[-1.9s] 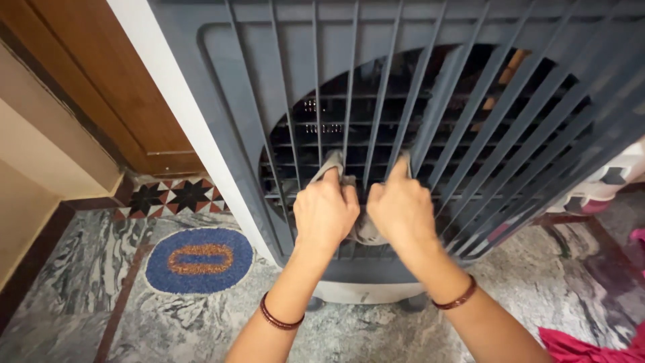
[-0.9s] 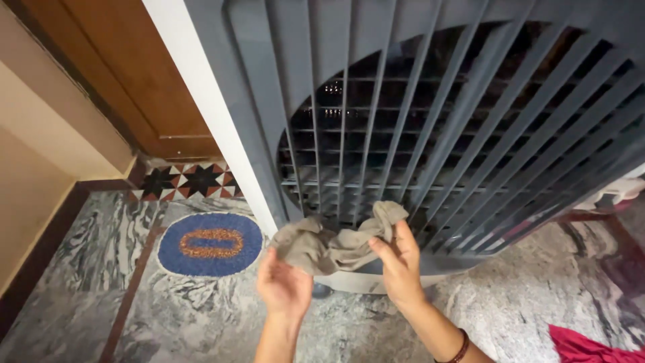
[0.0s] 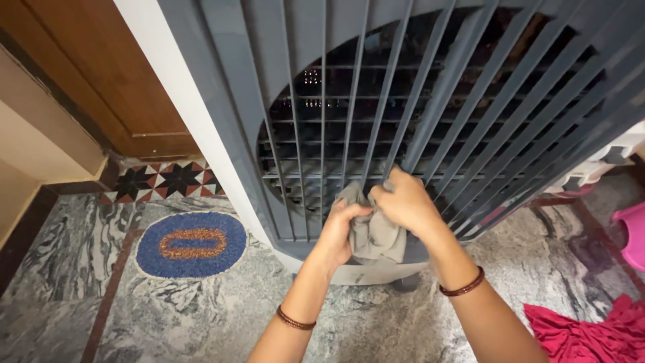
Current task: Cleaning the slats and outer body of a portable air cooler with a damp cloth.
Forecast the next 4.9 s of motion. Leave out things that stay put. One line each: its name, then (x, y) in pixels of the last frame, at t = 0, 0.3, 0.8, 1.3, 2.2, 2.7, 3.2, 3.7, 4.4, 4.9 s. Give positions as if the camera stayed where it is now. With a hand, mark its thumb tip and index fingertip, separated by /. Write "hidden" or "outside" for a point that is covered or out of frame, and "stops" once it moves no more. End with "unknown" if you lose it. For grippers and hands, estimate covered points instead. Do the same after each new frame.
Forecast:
grey cleaning cloth: (373, 232) (370, 225) (372, 226) (366, 228) (368, 225) (362, 228) (363, 217) (345, 227) (344, 224) (330, 222)
left hand: (366, 208)/(371, 195) (358, 204)/(373, 190) (365, 207)/(373, 193) (365, 209)/(370, 200) (353, 203)/(371, 188) (352, 213)/(366, 187) (364, 207)/(374, 186) (324, 219)/(335, 206) (329, 212)/(333, 199) (319, 201)/(331, 187)
right hand: (377, 190)/(383, 176) (376, 189)/(381, 170) (376, 192)/(370, 170) (377, 196)/(395, 181) (365, 192)/(373, 174) (358, 195)/(356, 170) (370, 193)/(374, 169) (371, 196)/(376, 180) (335, 194)/(331, 169) (336, 194)/(348, 164)

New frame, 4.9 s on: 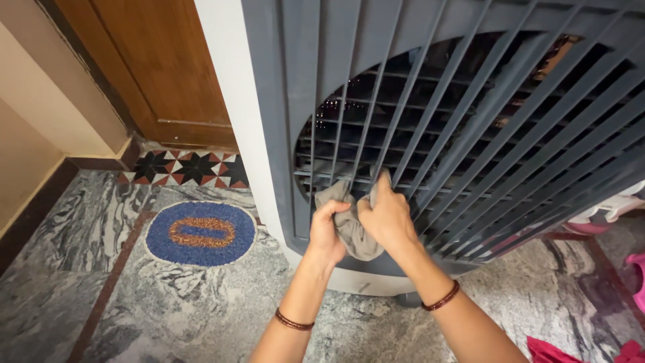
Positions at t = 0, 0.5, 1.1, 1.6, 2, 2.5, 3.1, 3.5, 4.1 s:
grey cleaning cloth: (353, 226) (367, 220) (346, 242) (354, 223) (336, 227) (332, 233) (329, 222) (335, 216) (330, 216)
left hand: (345, 205)/(357, 192) (355, 196)/(363, 186) (318, 217)/(321, 195) (357, 226)/(332, 185) (325, 206)/(304, 184) (319, 205)/(303, 188) (322, 201)/(327, 198) (326, 200)/(331, 192) (327, 198)/(334, 188)
right hand: (362, 199)/(377, 172) (365, 195)/(355, 169) (379, 219)/(379, 197) (386, 217)/(366, 202) (386, 232)/(370, 229) (388, 223)/(363, 225) (331, 194)/(349, 190) (333, 187)/(340, 180) (337, 190)/(347, 174)

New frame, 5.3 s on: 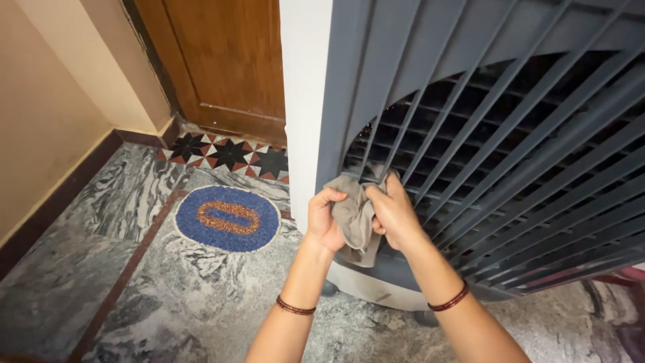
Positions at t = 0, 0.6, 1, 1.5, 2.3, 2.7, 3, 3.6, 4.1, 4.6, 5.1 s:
grey cleaning cloth: (356, 214) (354, 217) (353, 217) (357, 219) (354, 214) (354, 218) (348, 215) (348, 224) (356, 203) (425, 285) (457, 273)
left hand: (342, 195)/(359, 187) (348, 208)/(361, 195) (355, 201)/(358, 195) (355, 202)/(360, 197) (340, 196)/(354, 185) (339, 198)/(358, 182) (339, 205)/(356, 192) (344, 214)/(357, 200) (353, 218)/(353, 191) (411, 254)/(386, 272) (391, 229)/(404, 227)
right hand: (368, 186)/(364, 175) (359, 196)/(360, 178) (362, 194)/(371, 181) (364, 194)/(367, 181) (366, 203)/(376, 180) (352, 189)/(358, 181) (344, 187)/(344, 171) (352, 196)/(361, 179) (368, 225)/(369, 209) (480, 269)/(464, 259) (583, 291)/(559, 269)

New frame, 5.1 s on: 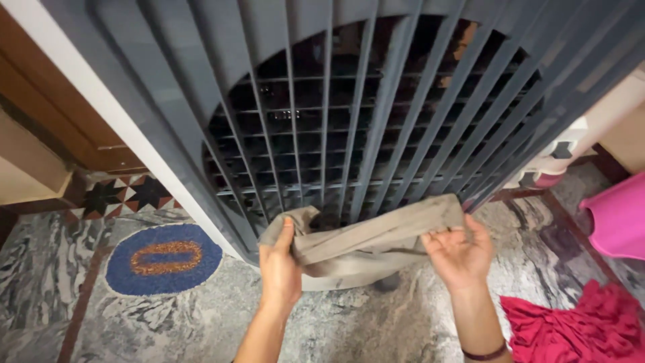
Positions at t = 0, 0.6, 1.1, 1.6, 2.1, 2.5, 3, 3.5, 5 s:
grey cleaning cloth: (363, 240) (370, 259) (395, 220) (393, 213) (391, 207) (392, 209) (393, 216) (392, 213) (405, 205)
left hand: (287, 220)/(301, 214) (277, 235)/(287, 237) (379, 238)/(384, 227) (390, 224)/(396, 207) (385, 215)/(393, 193) (382, 218)/(390, 196) (381, 223)/(394, 200) (380, 222)/(393, 200) (403, 218)/(410, 205)
right hand: (469, 218)/(449, 203) (468, 244)/(451, 231) (404, 216)/(397, 215) (390, 187)/(389, 193) (387, 183)/(383, 188) (389, 190)/(391, 195) (387, 191)/(392, 194) (391, 202)/(390, 198) (410, 192)/(417, 174)

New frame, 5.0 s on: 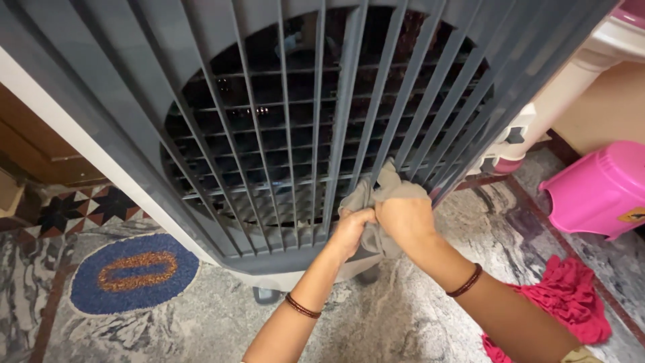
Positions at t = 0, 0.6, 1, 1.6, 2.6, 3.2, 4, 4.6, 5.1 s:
grey cleaning cloth: (377, 204) (374, 201) (376, 203) (404, 204) (401, 210) (396, 211) (398, 211) (413, 218) (410, 212)
left hand: (376, 216)/(382, 203) (373, 225)/(377, 192) (371, 227)/(376, 201) (396, 226)/(387, 240) (396, 207)/(401, 200) (390, 206)/(393, 192) (389, 213)/(398, 204) (394, 221)/(379, 191) (409, 220)/(399, 217)
right hand: (380, 191)/(386, 172) (377, 197)/(384, 184) (380, 204)/(384, 183) (418, 195)/(417, 180) (400, 186)/(397, 182) (398, 190)/(392, 191) (397, 187)/(396, 192) (430, 208)/(434, 190) (424, 188)/(420, 191)

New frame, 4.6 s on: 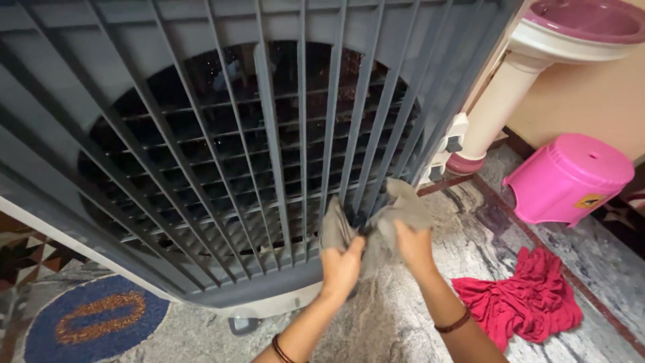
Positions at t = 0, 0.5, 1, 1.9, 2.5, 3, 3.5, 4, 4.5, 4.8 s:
grey cleaning cloth: (378, 228) (375, 220) (380, 224) (380, 219) (381, 218) (392, 218) stops
left hand: (359, 233)/(341, 204) (374, 230)/(365, 227) (376, 215)/(379, 215) (372, 213)/(378, 209) (374, 217)/(378, 210) (372, 217)/(375, 219) (374, 218)/(378, 220) (378, 225)/(376, 232) (375, 224)/(378, 222) (376, 221)/(379, 216)
right hand: (394, 215)/(396, 197) (386, 195)/(383, 197) (383, 190)/(387, 185) (382, 196)/(385, 195) (383, 193)/(384, 190) (404, 204)/(411, 182) (401, 184)/(404, 173) (408, 198)/(407, 189) (401, 191)/(404, 191) (399, 193)/(394, 197)

